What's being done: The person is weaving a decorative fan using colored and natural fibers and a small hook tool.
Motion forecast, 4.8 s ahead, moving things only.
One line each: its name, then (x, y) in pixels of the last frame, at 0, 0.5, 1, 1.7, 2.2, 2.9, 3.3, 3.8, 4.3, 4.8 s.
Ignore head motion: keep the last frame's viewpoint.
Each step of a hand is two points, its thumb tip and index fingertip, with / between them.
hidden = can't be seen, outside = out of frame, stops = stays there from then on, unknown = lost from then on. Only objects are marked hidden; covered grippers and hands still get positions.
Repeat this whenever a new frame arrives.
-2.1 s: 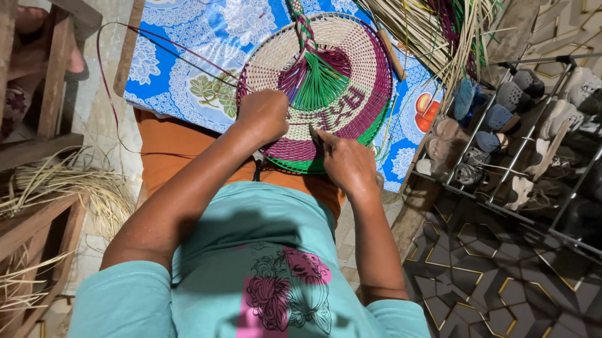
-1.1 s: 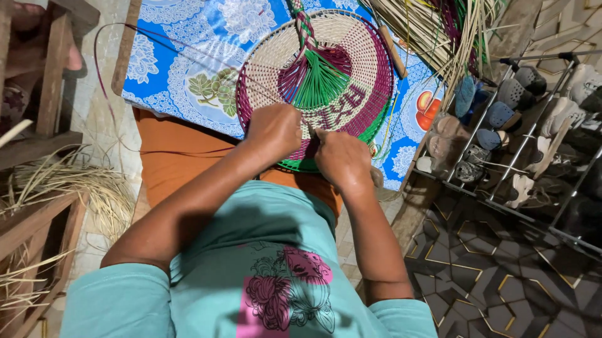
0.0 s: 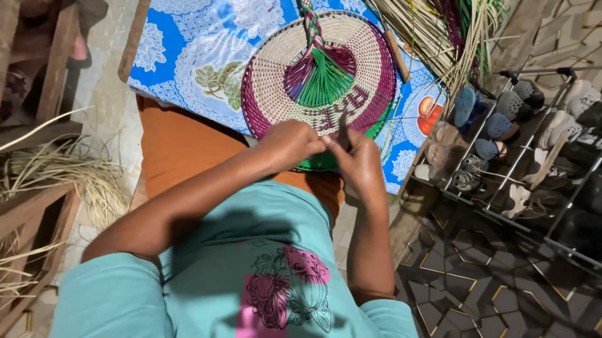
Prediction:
small dark knife: (344, 136) (359, 114) (353, 112) (363, 107) (341, 109) (336, 111) (334, 107) (331, 107) (337, 111) (332, 109)
thin purple fiber strand: (325, 138) hidden hidden hidden hidden (288, 120) (299, 118) (283, 119) (312, 118) (301, 126)
left hand: (328, 147)/(311, 155) (293, 124)/(303, 121) (292, 124)/(305, 121) (292, 124)/(299, 123) (293, 116)/(300, 113) (252, 115)/(245, 116) (279, 122)/(275, 123) (134, 80)/(148, 86) (296, 118)/(291, 121) (276, 143)/(260, 139)
right hand: (323, 142)/(334, 151) (343, 122)/(359, 132) (341, 123)/(351, 128) (342, 121)/(354, 125) (319, 121)/(338, 124) (325, 121)/(335, 115) (326, 121)/(336, 116) (312, 118)/(339, 118) (332, 122)/(337, 124) (323, 124)/(338, 122)

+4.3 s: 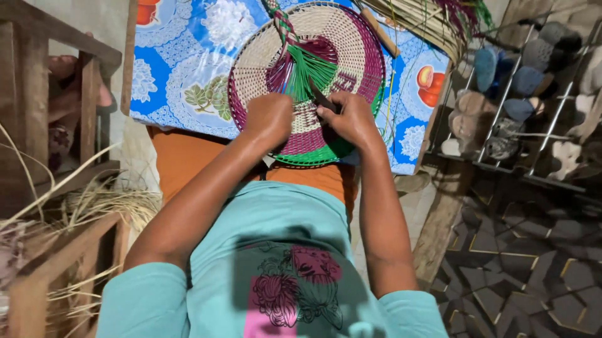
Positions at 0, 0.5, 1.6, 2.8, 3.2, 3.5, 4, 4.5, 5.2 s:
small dark knife: (323, 100) (318, 98) (324, 96) (326, 96) (326, 95) (326, 96) (352, 99) (335, 130) (315, 132)
thin purple fiber strand: (303, 112) (285, 120) (196, 48) (277, 115) (181, 48) stops
left hand: (287, 115)/(283, 118) (262, 141)/(248, 141) (298, 120)/(287, 118) (253, 122)/(244, 121) (292, 114)/(285, 121) (275, 115)/(268, 120) (267, 114)/(265, 121) (268, 114)/(266, 120) (279, 124)/(269, 120)
right hand: (320, 111)/(325, 112) (311, 115)/(326, 111) (322, 111)/(328, 112) (322, 111)/(327, 111) (320, 110)/(326, 110) (322, 111)/(327, 109) (349, 106)/(344, 112) (345, 135)/(333, 116) (327, 138)/(312, 127)

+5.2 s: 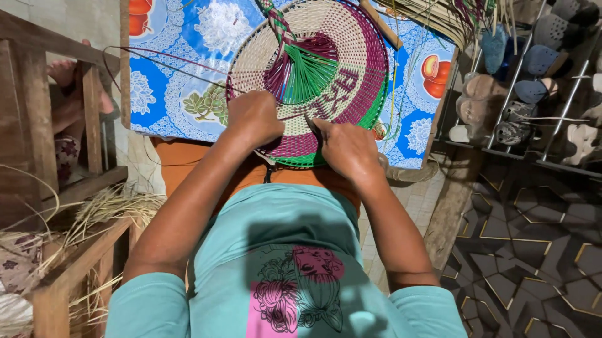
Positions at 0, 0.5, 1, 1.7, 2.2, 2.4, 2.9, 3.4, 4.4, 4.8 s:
round woven fan: (308, 81) (306, 82) (306, 82) (299, 89) (300, 83) (297, 84) (297, 84) (301, 84) stops
small dark knife: (316, 132) (314, 133) (310, 130) (471, 83) (352, 103) (349, 98) (332, 99) (358, 92) (349, 88) (348, 86)
thin purple fiber strand: (169, 56) (175, 54) (185, 56) (394, 101) hidden hidden hidden hidden hidden hidden
left hand: (279, 125)/(268, 121) (292, 120)/(286, 118) (298, 121)/(294, 121) (274, 135)/(275, 142) (278, 117)/(274, 115) (276, 113)/(280, 114) (279, 118)/(291, 113) (280, 116)/(293, 112) (280, 119)/(286, 116) (282, 118)/(285, 116)
right hand: (329, 138)/(313, 127) (326, 137)/(314, 136) (320, 133)/(315, 137) (472, 90)/(458, 89) (327, 114)/(346, 113) (334, 110)/(353, 117) (327, 108)/(339, 111) (339, 104)/(352, 111) (331, 104)/(343, 109) (329, 102)/(339, 110)

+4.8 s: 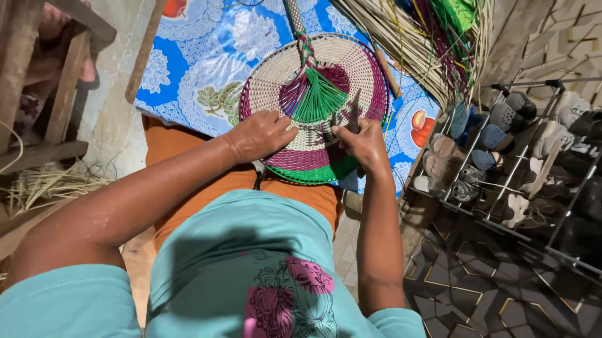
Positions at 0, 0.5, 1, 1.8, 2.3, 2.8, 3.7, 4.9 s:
small dark knife: (355, 117) (348, 122) (326, 118) (331, 116) (329, 113) (335, 121) stops
thin purple fiber strand: hidden hidden (375, 164) (296, 125) (290, 127) (313, 131) (312, 128) (278, 124)
left hand: (288, 131)/(291, 130) (289, 128)/(289, 124) (289, 127)/(287, 129) (263, 125)/(254, 119) (144, 78)/(157, 80) (296, 132)/(287, 129) (290, 130)/(283, 127) (198, 119)/(186, 117)
right hand: (334, 127)/(341, 136) (329, 131)/(342, 135) (321, 128)/(327, 126) (320, 131)/(327, 130) (303, 127)/(333, 130) (326, 133)/(328, 133) stops

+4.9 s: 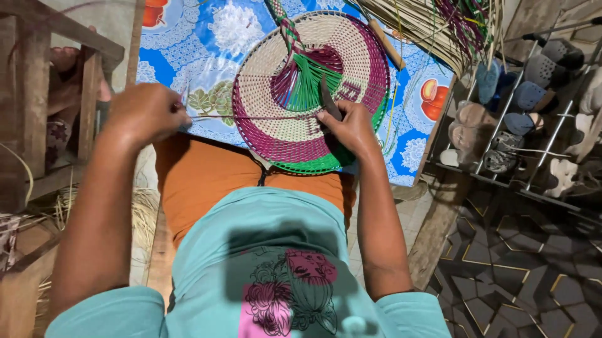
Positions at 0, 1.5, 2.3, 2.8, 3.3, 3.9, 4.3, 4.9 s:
small dark knife: (329, 102) (337, 98) (344, 122) (318, 136) (307, 135) (304, 133) (305, 131) (454, 120)
thin purple fiber strand: (254, 117) (164, 35) (165, 36) (165, 36) (167, 36) (168, 35) (157, 35) (398, 109)
left hand: (186, 123)/(177, 121) (264, 114)/(261, 115) (263, 119)/(263, 116) (266, 121)/(266, 117) (284, 119)/(283, 116) (285, 117)/(283, 117) (285, 120)/(276, 113) (287, 158)/(294, 160)
right hand: (319, 117)/(326, 118) (334, 108)/(330, 111) (347, 128)/(341, 118) (324, 144)/(314, 125) (319, 140)/(305, 127) (313, 138)/(305, 134) (311, 142)/(315, 139) (438, 124)/(444, 120)

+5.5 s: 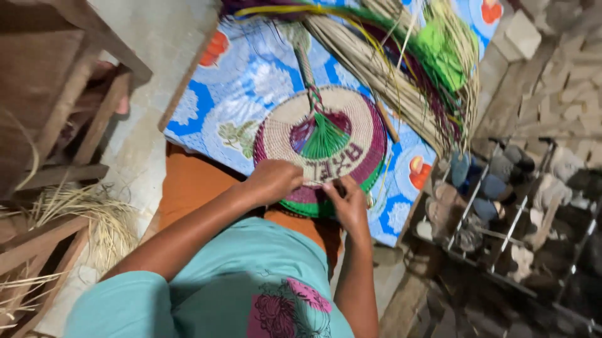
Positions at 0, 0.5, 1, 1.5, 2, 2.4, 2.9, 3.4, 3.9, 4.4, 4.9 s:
small dark knife: (340, 188) (348, 165) stops
left hand: (304, 180)/(298, 183) (269, 128)/(270, 111) stops
right hand: (325, 186)/(331, 189) (336, 165)/(338, 170) stops

